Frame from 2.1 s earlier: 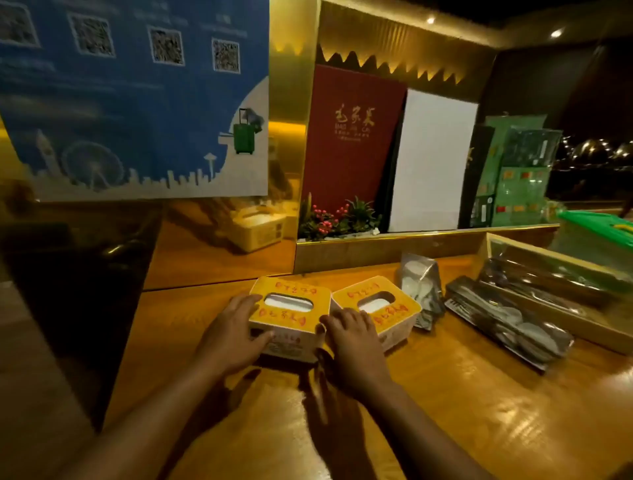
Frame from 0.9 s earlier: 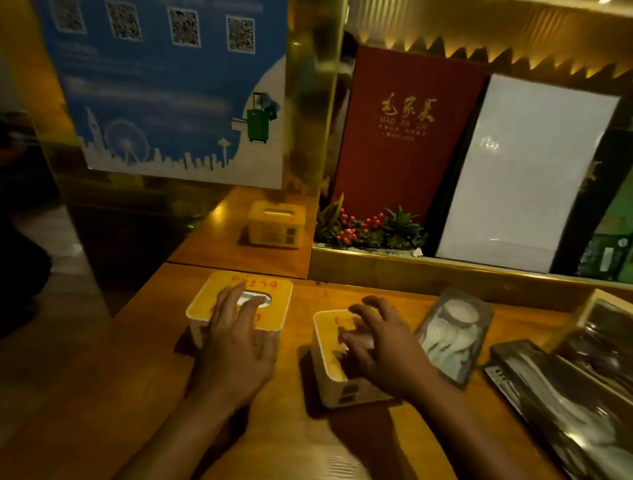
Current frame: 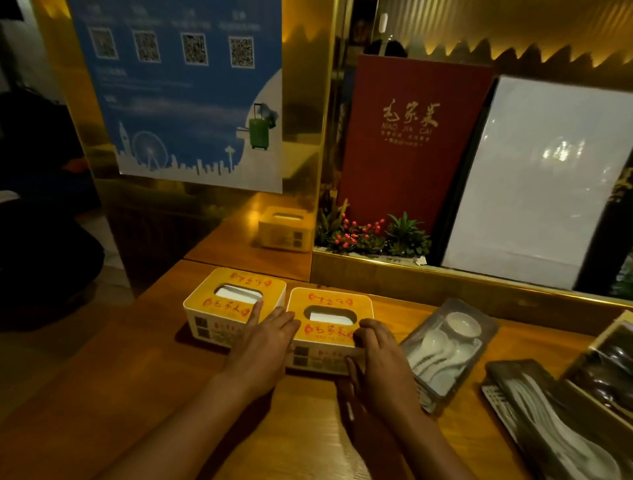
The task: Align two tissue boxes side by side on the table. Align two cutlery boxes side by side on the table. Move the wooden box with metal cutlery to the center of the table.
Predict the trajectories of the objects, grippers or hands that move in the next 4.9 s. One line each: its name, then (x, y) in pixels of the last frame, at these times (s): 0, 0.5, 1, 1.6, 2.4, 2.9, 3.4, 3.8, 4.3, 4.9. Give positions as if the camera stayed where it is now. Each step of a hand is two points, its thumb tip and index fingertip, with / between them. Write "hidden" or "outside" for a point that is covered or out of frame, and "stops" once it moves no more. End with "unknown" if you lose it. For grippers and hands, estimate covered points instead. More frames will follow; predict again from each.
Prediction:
clear cutlery box with white spoons and a small bowl: (447, 351) (447, 351) (439, 354) (432, 367) (422, 358) stops
clear cutlery box with white spoons and a ladle: (559, 426) (559, 426) (559, 426) (559, 426) (575, 466) (531, 404) (516, 385) (538, 400) stops
wooden box with metal cutlery: (605, 371) (605, 371) (605, 371) (605, 371) (605, 371) (605, 371) (605, 371) (605, 371) outside outside
left hand: (295, 342)/(303, 314) (294, 339)/(301, 308) (364, 409)/(370, 373) (436, 428)/(442, 402) outside/(540, 469) outside/(540, 447) outside/(503, 416) outside outside/(610, 358) outside
right hand: (345, 357)/(353, 335) (355, 365)/(362, 334) (429, 405)/(436, 366) (467, 442)/(451, 386) outside outside/(565, 421) (532, 450)/(552, 397) outside outside outside

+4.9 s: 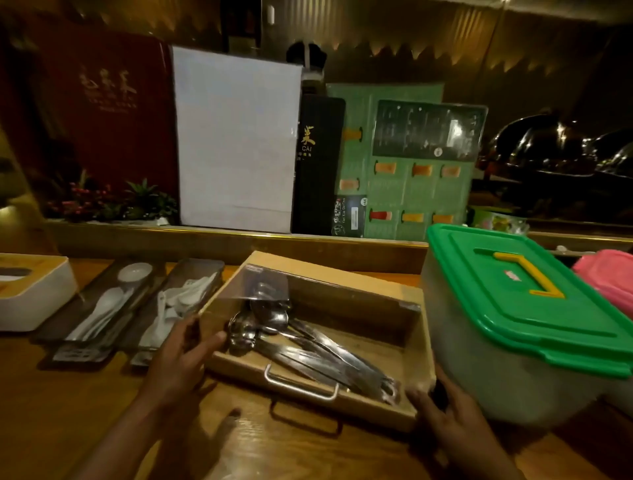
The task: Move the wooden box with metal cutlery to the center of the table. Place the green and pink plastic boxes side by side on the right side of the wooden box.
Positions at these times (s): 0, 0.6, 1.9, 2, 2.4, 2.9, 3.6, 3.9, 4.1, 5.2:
wooden box with metal cutlery: (318, 336) (311, 331) (354, 338) stops
plastic box with green lid: (524, 317) (524, 317) (517, 328) (512, 326) (500, 315) (500, 313) (492, 312) stops
plastic box with pink lid: (608, 279) (608, 279) (608, 279) (608, 279) (608, 279) (608, 279) outside outside outside (624, 310)
left hand: (225, 334)/(217, 315) (222, 369)/(206, 338) (555, 387)/(498, 300) (563, 382)/(507, 311) (566, 368)/(525, 321) (558, 363)/(508, 310) outside outside outside outside
right hand: (404, 386)/(410, 353) (404, 360)/(394, 338) (593, 392)/outside (618, 400)/(624, 332) (610, 379)/(600, 313) (627, 381)/(630, 304) outside outside outside outside

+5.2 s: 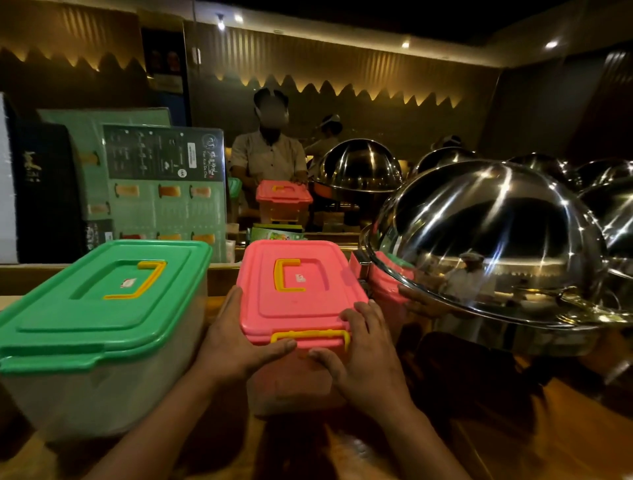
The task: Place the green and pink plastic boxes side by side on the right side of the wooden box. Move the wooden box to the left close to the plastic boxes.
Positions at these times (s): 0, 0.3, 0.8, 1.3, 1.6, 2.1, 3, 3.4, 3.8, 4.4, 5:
plastic box with green lid: (104, 332) (104, 332) (104, 332) (104, 332) (120, 329) (143, 322) (175, 312) (177, 309) (186, 308) stops
plastic box with pink lid: (300, 317) (298, 310) (299, 305) (309, 303) (306, 293) stops
left hand: (295, 344)/(263, 283) (291, 333)/(262, 275) (291, 330)/(261, 275) (200, 332)/(185, 280) (35, 353)/(24, 288) (54, 366)/(58, 293) (103, 348)/(100, 283) (103, 350)/(95, 277) outside outside outside
right hand: (313, 347)/(342, 311) (308, 336)/(336, 304) (309, 332)/(336, 302) (241, 337)/(261, 308) (113, 364)/(157, 314) (152, 359)/(176, 321) (181, 344)/(204, 311) (167, 342)/(192, 303) outside/(11, 372) outside (37, 365)/(83, 356)

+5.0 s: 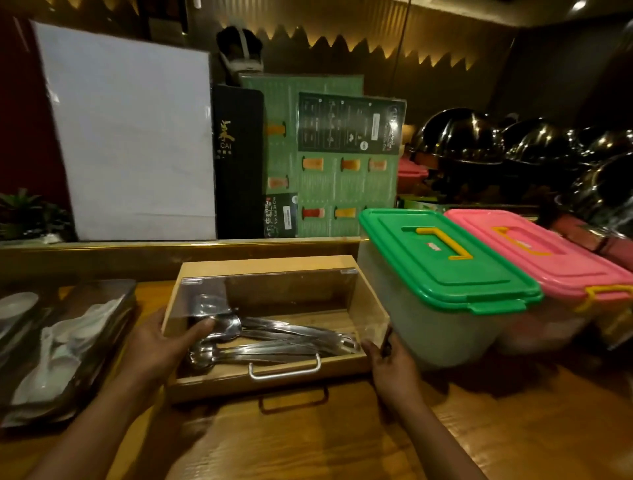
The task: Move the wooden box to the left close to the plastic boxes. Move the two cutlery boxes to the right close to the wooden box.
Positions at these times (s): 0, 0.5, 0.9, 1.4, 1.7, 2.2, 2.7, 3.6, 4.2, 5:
clear cutlery box with white spoons and a ladle: (69, 348) (69, 348) (69, 348) (69, 348) (69, 348) (69, 348) (69, 348) (78, 343) (161, 334) (165, 328)
wooden box with metal cutlery: (274, 325) (285, 316) (290, 312) (293, 308) (293, 308) (294, 307) (315, 307) stops
left hand: (218, 324)/(197, 310) (231, 312)/(211, 294) (237, 306)/(219, 287) (236, 301)/(216, 286) (236, 302)/(214, 287) (237, 302)/(213, 289) (186, 318)/(162, 295) (42, 377)/(38, 340) (132, 363)/(131, 332) (101, 357)/(104, 329)
right hand: (361, 336)/(375, 326) (382, 339)/(387, 311) (398, 345)/(385, 306) (383, 347)/(371, 302) (376, 342)/(366, 301) (384, 353)/(370, 306) (303, 354)/(302, 320) (80, 407)/(90, 352) (145, 423)/(170, 366) (104, 421)/(139, 370)

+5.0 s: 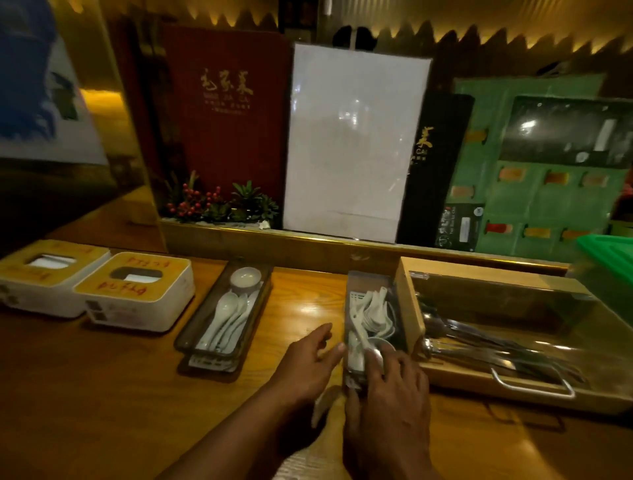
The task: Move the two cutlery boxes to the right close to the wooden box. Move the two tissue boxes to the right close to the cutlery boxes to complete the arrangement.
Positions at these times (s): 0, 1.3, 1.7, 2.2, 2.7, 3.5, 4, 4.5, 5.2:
yellow-topped tissue box: (136, 290) (136, 290) (136, 290) (136, 290) (136, 290) (234, 279) (262, 278) (264, 278) (276, 278)
clear cutlery box with white spoons and a small bowl: (228, 316) (311, 326) (316, 324) (317, 322) (324, 325) stops
left hand: (344, 343)/(334, 316) (288, 340)/(290, 314) (295, 337)/(299, 314) (280, 325)/(280, 309) (100, 285)/(108, 266) (197, 280)/(199, 259) (230, 277)/(230, 258) (230, 276)/(229, 256) (126, 251)/(130, 236)
right hand: (345, 401)/(365, 361) (301, 390)/(320, 348) (304, 394)/(324, 350) (291, 388)/(325, 345) (138, 318)/(168, 282) (234, 295)/(257, 277) (262, 291)/(286, 270) (264, 292)/(285, 270) (146, 284)/(164, 260)

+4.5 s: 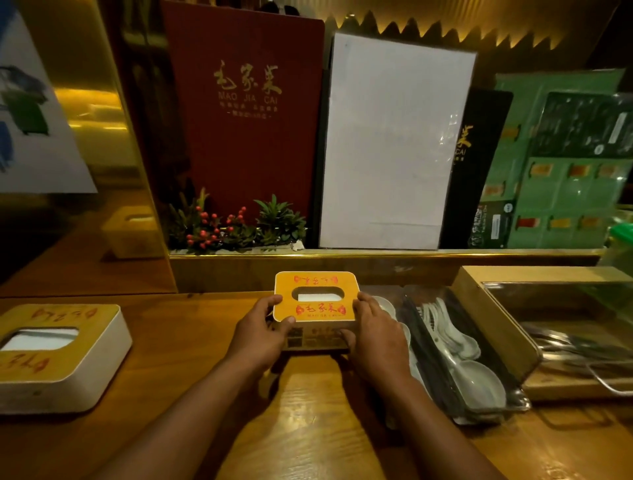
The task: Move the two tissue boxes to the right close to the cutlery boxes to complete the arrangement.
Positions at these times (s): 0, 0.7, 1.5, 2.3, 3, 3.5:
yellow-topped tissue box: (47, 356) (47, 356) (138, 335) (230, 313) stops
left hand: (291, 316)/(281, 291) (169, 312)/(170, 290) (36, 343)/(54, 324) (190, 355)/(176, 306) (192, 348)/(179, 304) (192, 347)/(181, 303)
right hand: (337, 329)/(352, 299) (204, 351)/(218, 314) (143, 362)/(166, 327) (246, 338)/(266, 300) (242, 331)/(264, 298) (242, 330)/(262, 301)

